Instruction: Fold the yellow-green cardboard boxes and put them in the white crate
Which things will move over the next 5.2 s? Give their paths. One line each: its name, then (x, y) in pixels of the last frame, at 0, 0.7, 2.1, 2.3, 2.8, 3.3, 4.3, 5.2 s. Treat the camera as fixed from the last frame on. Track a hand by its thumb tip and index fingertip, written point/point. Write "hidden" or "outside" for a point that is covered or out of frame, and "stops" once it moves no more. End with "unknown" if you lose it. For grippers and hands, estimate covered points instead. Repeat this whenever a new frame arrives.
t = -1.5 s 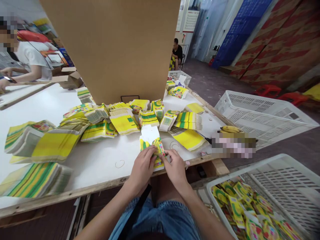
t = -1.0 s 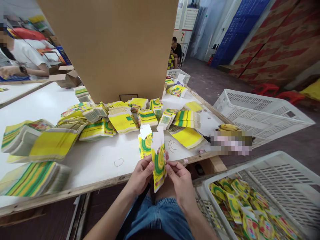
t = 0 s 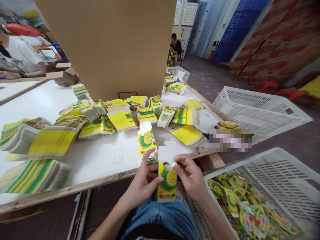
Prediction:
yellow-green cardboard box: (146, 140) (146, 140) (154, 160) (155, 160) (160, 170) (163, 174) (219, 175) hidden
yellow-green cardboard box: hidden hidden (142, 142) (142, 142) (142, 142) (142, 142) (147, 139) (151, 164)
left hand: (165, 178)/(160, 154) (169, 176)/(169, 156) (151, 162)/(159, 153) (153, 159)/(156, 155) (157, 172)/(156, 156) (162, 173)/(161, 157) (159, 165)/(157, 148) (144, 162)/(159, 149)
right hand: (175, 165)/(172, 161) (170, 170)/(170, 159) (161, 164)/(161, 160) (161, 165)/(160, 164) (167, 164)/(165, 154) (175, 160)/(171, 153) (210, 166)/(209, 161) (162, 164)/(161, 161)

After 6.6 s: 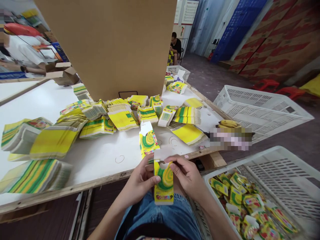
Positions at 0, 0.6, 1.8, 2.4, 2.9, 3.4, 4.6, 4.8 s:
yellow-green cardboard box: (148, 140) (148, 140) (157, 156) (156, 153) (157, 152) (164, 147) (168, 162) (169, 168)
left hand: (161, 177)/(157, 154) (166, 174)/(165, 157) (150, 155)/(157, 151) (152, 154)/(156, 153) (150, 152)/(155, 154) (142, 142)/(140, 139) (165, 162)/(157, 148) (165, 169)/(163, 151)
right hand: (173, 162)/(169, 163) (167, 166)/(167, 158) (163, 160)/(163, 156) (163, 159)/(162, 155) (164, 157)/(162, 153) (172, 154)/(173, 150) (176, 168)/(176, 162) (176, 170)/(175, 154)

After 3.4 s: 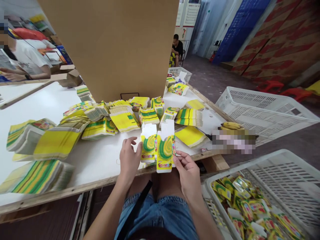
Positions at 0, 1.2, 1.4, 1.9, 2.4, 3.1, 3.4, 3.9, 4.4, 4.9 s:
yellow-green cardboard box: (166, 149) (169, 165) (170, 171) (173, 196) (177, 189) (179, 187) (186, 187) hidden hidden hidden
yellow-green cardboard box: (149, 145) (149, 145) (149, 145) (149, 145) (149, 145) (149, 145) (149, 145) (152, 146) (162, 161) (163, 163)
left hand: (143, 143)/(142, 141) (166, 165)/(158, 150) (166, 172)/(165, 153) (170, 187)/(167, 173) (174, 183)/(176, 166) (179, 182)/(178, 165) (180, 180)/(181, 164) (153, 164)/(156, 157) (154, 163)/(156, 148) (160, 165)/(163, 157)
right hand: (174, 156)/(174, 153) (177, 171)/(178, 164) (178, 173)/(177, 157) (180, 174)/(177, 182) (196, 167)/(189, 158) (185, 172)/(182, 165) (196, 171)/(193, 167) (193, 161)/(192, 159) (171, 166)/(172, 159) (168, 171)/(166, 171)

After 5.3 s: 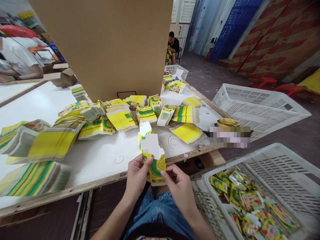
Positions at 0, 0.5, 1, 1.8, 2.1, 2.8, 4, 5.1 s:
yellow-green cardboard box: (155, 165) (162, 165) (166, 181) (165, 173) (170, 174) hidden hidden hidden
yellow-green cardboard box: (144, 137) (144, 137) (144, 137) (144, 137) (144, 137) (156, 146) (159, 163) (169, 179)
left hand: (153, 158)/(155, 158) (158, 167)/(149, 150) (164, 178)/(159, 153) (163, 167)/(159, 154) (170, 171)/(165, 159) (147, 163)/(158, 155) (157, 163)/(153, 154) (168, 180)/(170, 162)
right hand: (162, 170)/(162, 174) (170, 168)/(170, 153) (173, 169)/(170, 172) (168, 164)/(167, 153) (174, 162)/(170, 156) (177, 156)/(172, 156) (163, 169)/(164, 173) (181, 168)/(178, 160)

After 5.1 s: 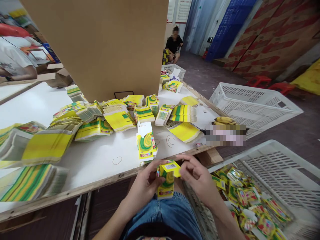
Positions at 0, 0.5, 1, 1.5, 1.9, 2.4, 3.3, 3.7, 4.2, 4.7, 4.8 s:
yellow-green cardboard box: (166, 179) (169, 181) (237, 169) hidden hidden hidden hidden hidden hidden hidden hidden
yellow-green cardboard box: (146, 142) (146, 142) (146, 142) (155, 146) (151, 154) (156, 157) (163, 180) (165, 177) (165, 177) (172, 180) (180, 177)
left hand: (166, 180)/(167, 162) (169, 178)/(168, 160) (152, 160)/(149, 144) (152, 166)/(155, 152) (146, 157)/(148, 145) (154, 161)/(155, 154) (161, 178)/(156, 156) (163, 175)/(162, 162) (164, 175)/(164, 159) (172, 179)/(172, 165) (169, 176)/(170, 162)
right hand: (179, 168)/(175, 159) (172, 171)/(170, 161) (221, 163)/(224, 155) (164, 154)/(164, 151) (163, 158)/(162, 154) (161, 165)/(160, 165) (170, 168)/(167, 173) (174, 168)/(167, 162) (167, 171)/(166, 160) (177, 168)/(175, 167) (190, 166)/(187, 165)

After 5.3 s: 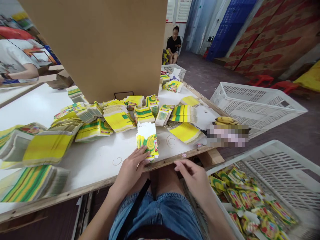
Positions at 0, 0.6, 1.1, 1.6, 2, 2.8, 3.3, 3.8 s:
yellow-green cardboard box: (149, 143) (157, 172) (155, 170) (159, 174) (160, 178) (165, 189) (166, 177) (209, 171)
left hand: (147, 161)/(153, 152) (151, 169)/(158, 156) (154, 164)/(155, 159) (155, 175)/(153, 157) (157, 180)/(155, 168) (164, 184)/(164, 159) (166, 178)/(167, 159) (166, 170)/(165, 151)
right hand: (178, 162)/(174, 164) (166, 170)/(164, 166) (162, 171)/(160, 174) (166, 174)/(167, 157) (167, 179)/(164, 165) (178, 171)/(172, 166) (170, 171)/(170, 162) (213, 165)/(210, 162)

